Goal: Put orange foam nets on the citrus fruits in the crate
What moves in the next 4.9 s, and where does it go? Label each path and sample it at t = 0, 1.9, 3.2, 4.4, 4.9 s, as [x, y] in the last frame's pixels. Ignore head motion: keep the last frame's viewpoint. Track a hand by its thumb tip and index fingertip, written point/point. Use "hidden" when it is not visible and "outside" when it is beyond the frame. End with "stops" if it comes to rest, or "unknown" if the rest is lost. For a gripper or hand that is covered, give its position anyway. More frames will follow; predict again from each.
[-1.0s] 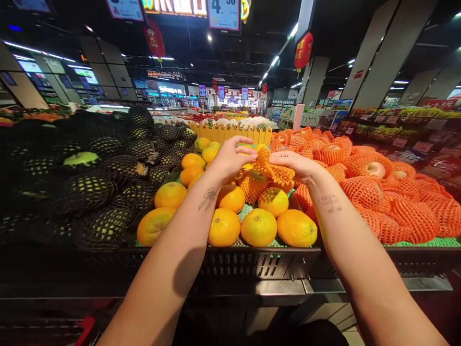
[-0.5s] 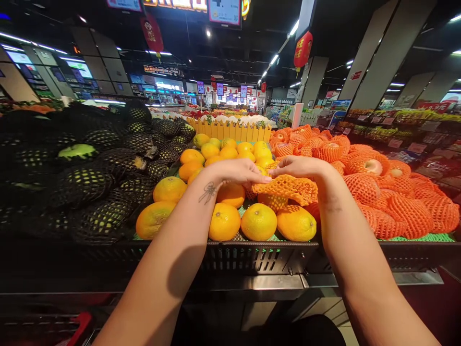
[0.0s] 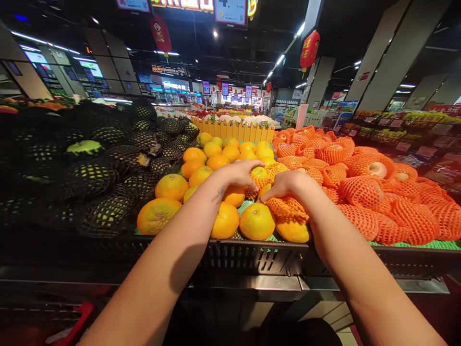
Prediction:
orange foam net: [287, 205] [296, 185] [296, 157] [286, 159] [297, 172]
yellow-orange citrus fruit: [267, 193] [254, 143] [265, 149] [260, 144] [267, 167]
left hand: [257, 190]/[265, 167] [250, 125]/[252, 137] [275, 140]/[273, 145] [273, 143]/[265, 139] [277, 167]/[284, 158]
right hand: [258, 205]/[276, 194] [267, 143]/[276, 165] [284, 120]/[287, 131] [278, 125]/[280, 133] [278, 131]/[282, 140]

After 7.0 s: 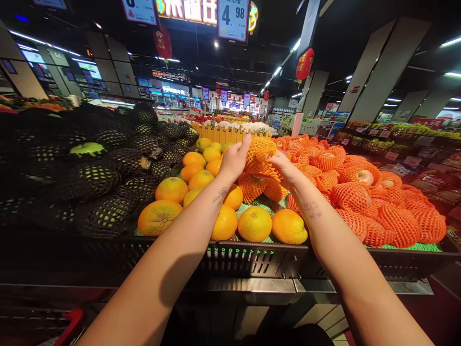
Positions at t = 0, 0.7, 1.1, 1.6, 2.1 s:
orange foam net: [261, 157] [257, 158] [256, 157] [267, 145] [269, 149]
yellow-orange citrus fruit: [259, 155] [257, 156] [259, 157] [266, 147] [269, 149]
left hand: [253, 133]/[247, 156] [245, 133]/[240, 140] [246, 136]/[240, 143] [255, 137]/[247, 138] [251, 156]/[250, 144]
right hand: [261, 156]/[257, 146] [254, 162]/[261, 147] [264, 149]/[258, 149] [275, 138]/[269, 138] [280, 130]/[267, 135]

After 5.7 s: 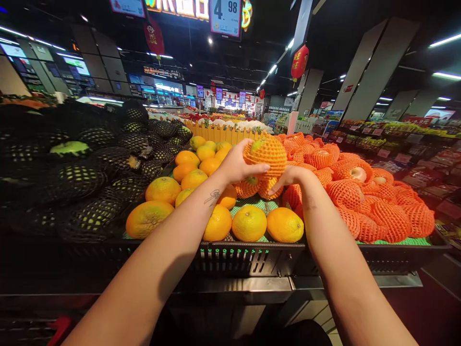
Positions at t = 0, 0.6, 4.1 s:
orange foam net: [267, 156] [266, 166] [269, 194]
yellow-orange citrus fruit: [265, 156] [265, 164] [269, 191]
left hand: [270, 169]/[259, 150] [269, 181]/[258, 162] outside

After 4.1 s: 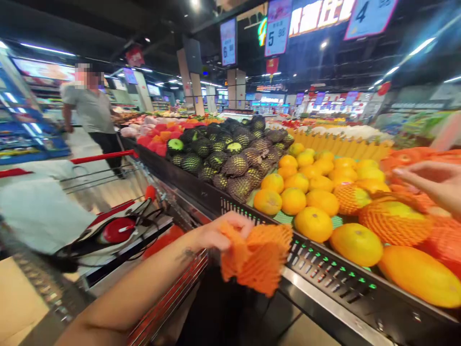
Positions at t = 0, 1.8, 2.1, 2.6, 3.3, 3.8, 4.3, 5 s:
orange foam net: [265, 258] [425, 181] [421, 172] [403, 166] [399, 163] [400, 170] [381, 158] [421, 171]
orange foam net: [233, 250] [392, 161] [377, 154] [365, 150] [350, 146] [373, 161] [328, 142] [343, 150]
left hand: [231, 254]/[229, 239] [396, 176]/[387, 168] [379, 163]/[369, 162] unknown

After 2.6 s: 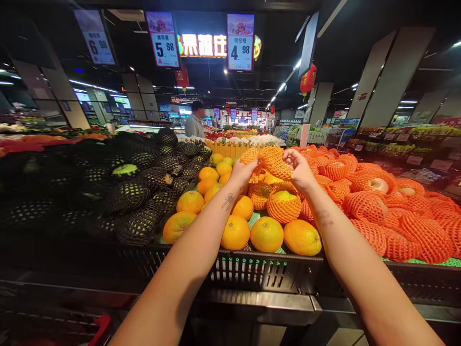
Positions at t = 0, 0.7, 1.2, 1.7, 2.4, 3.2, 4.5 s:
orange foam net: [276, 162] [273, 161] [277, 165] [265, 159] [288, 164] [287, 170] [273, 169]
orange foam net: [247, 155] [238, 153] [256, 163] [223, 152] [239, 157] [206, 183] [206, 183]
yellow-green citrus fruit: hidden hidden hidden [239, 190] [239, 190] hidden [242, 150]
right hand: [273, 173]/[285, 160] [282, 165]/[287, 161] [292, 147]/[286, 145] [276, 165]/[278, 150] [289, 156]/[290, 156] [283, 161]/[292, 167] [280, 159]/[277, 155]

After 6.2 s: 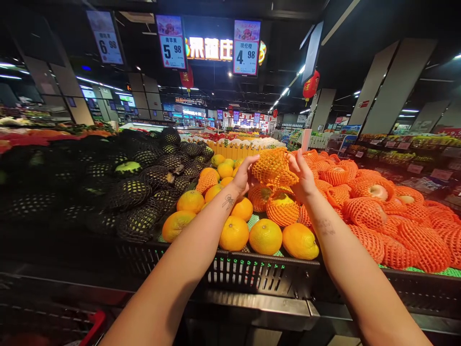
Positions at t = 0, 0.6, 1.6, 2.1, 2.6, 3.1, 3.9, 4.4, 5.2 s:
orange foam net: [274, 168] [273, 173] [283, 161] [276, 164] [270, 161] [265, 163] [248, 176] [247, 180] [246, 186]
orange foam net: [207, 183] [207, 183] [207, 183] [207, 183] [207, 183] [207, 183] [207, 183] [207, 183] [261, 161]
yellow-green citrus fruit: [267, 168] [273, 172] [281, 161] [277, 165] [266, 161] [260, 161] [247, 174] [246, 178] [246, 185]
right hand: [289, 152]/[277, 157] [271, 171]/[273, 162] [289, 154]/[284, 155] [283, 157]/[277, 159] [280, 155]/[285, 161] [275, 162]/[282, 164] [282, 160]/[283, 161] [278, 163]/[281, 164] [280, 156]/[277, 159]

